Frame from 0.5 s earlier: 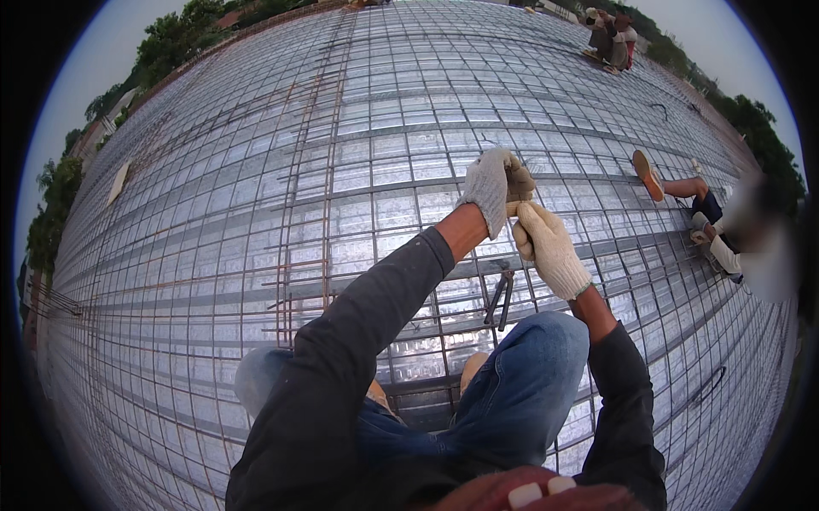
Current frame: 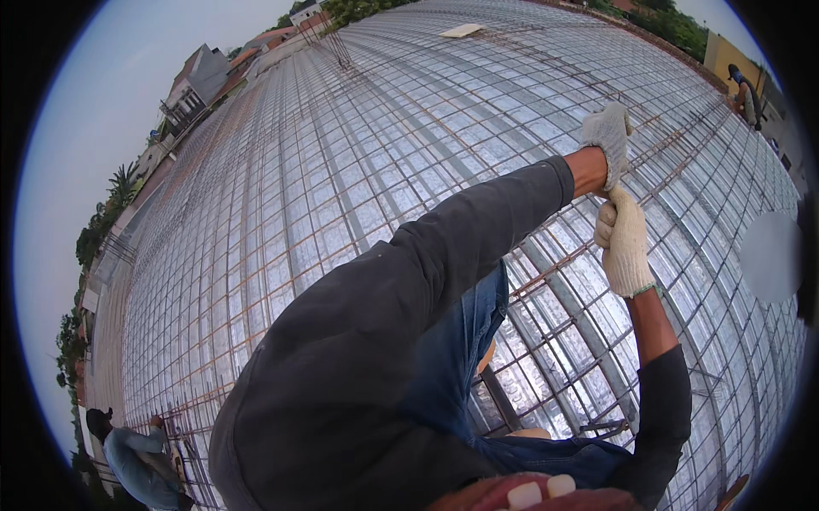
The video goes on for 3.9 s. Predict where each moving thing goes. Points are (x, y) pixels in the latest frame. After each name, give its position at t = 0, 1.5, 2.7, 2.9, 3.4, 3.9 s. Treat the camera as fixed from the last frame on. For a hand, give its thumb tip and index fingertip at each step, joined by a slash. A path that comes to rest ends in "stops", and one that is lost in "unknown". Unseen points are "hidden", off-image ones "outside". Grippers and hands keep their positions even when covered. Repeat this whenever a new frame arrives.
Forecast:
left hand: (622, 113)/(624, 127) (674, 157)/(680, 157) (677, 268)/(671, 284) (674, 332)/(668, 345) (579, 417)/(579, 410) (574, 422)/(575, 410)
right hand: (618, 181)/(609, 196) (665, 246)/(646, 238) (684, 293)/(680, 282) (676, 361)/(674, 355) (600, 415)/(619, 431) (602, 431)/(619, 433)

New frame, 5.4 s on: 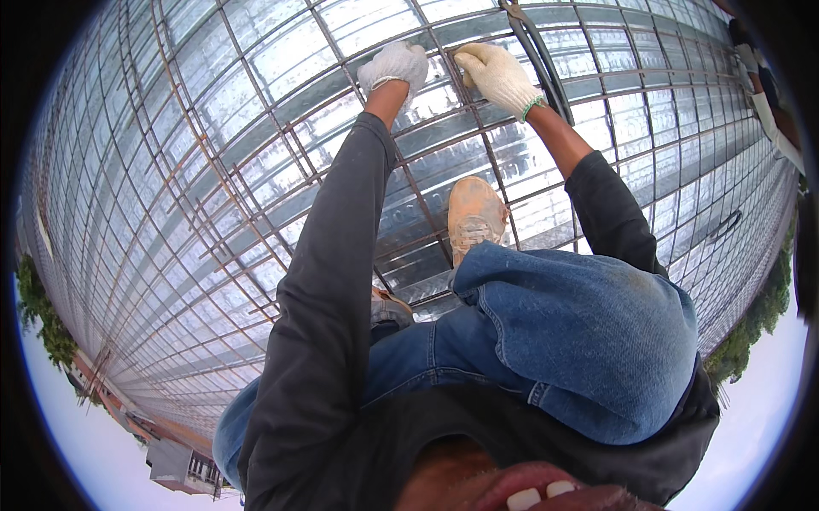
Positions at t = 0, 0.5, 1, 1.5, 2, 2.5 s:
thin tie wire: (439, 52) (443, 53) (443, 50) (434, 61) (434, 34) (443, 48)
left hand: (415, 51)/(406, 57) (425, 47)/(412, 51) (430, 39)/(419, 44) (439, 65)/(425, 53) (441, 50)/(436, 43) (431, 42)/(429, 41)
right hand: (459, 55)/(458, 55) (458, 60)/(456, 61) (458, 55)/(463, 55) (444, 73)/(436, 86) (436, 38)/(447, 22) (452, 48)/(461, 40)

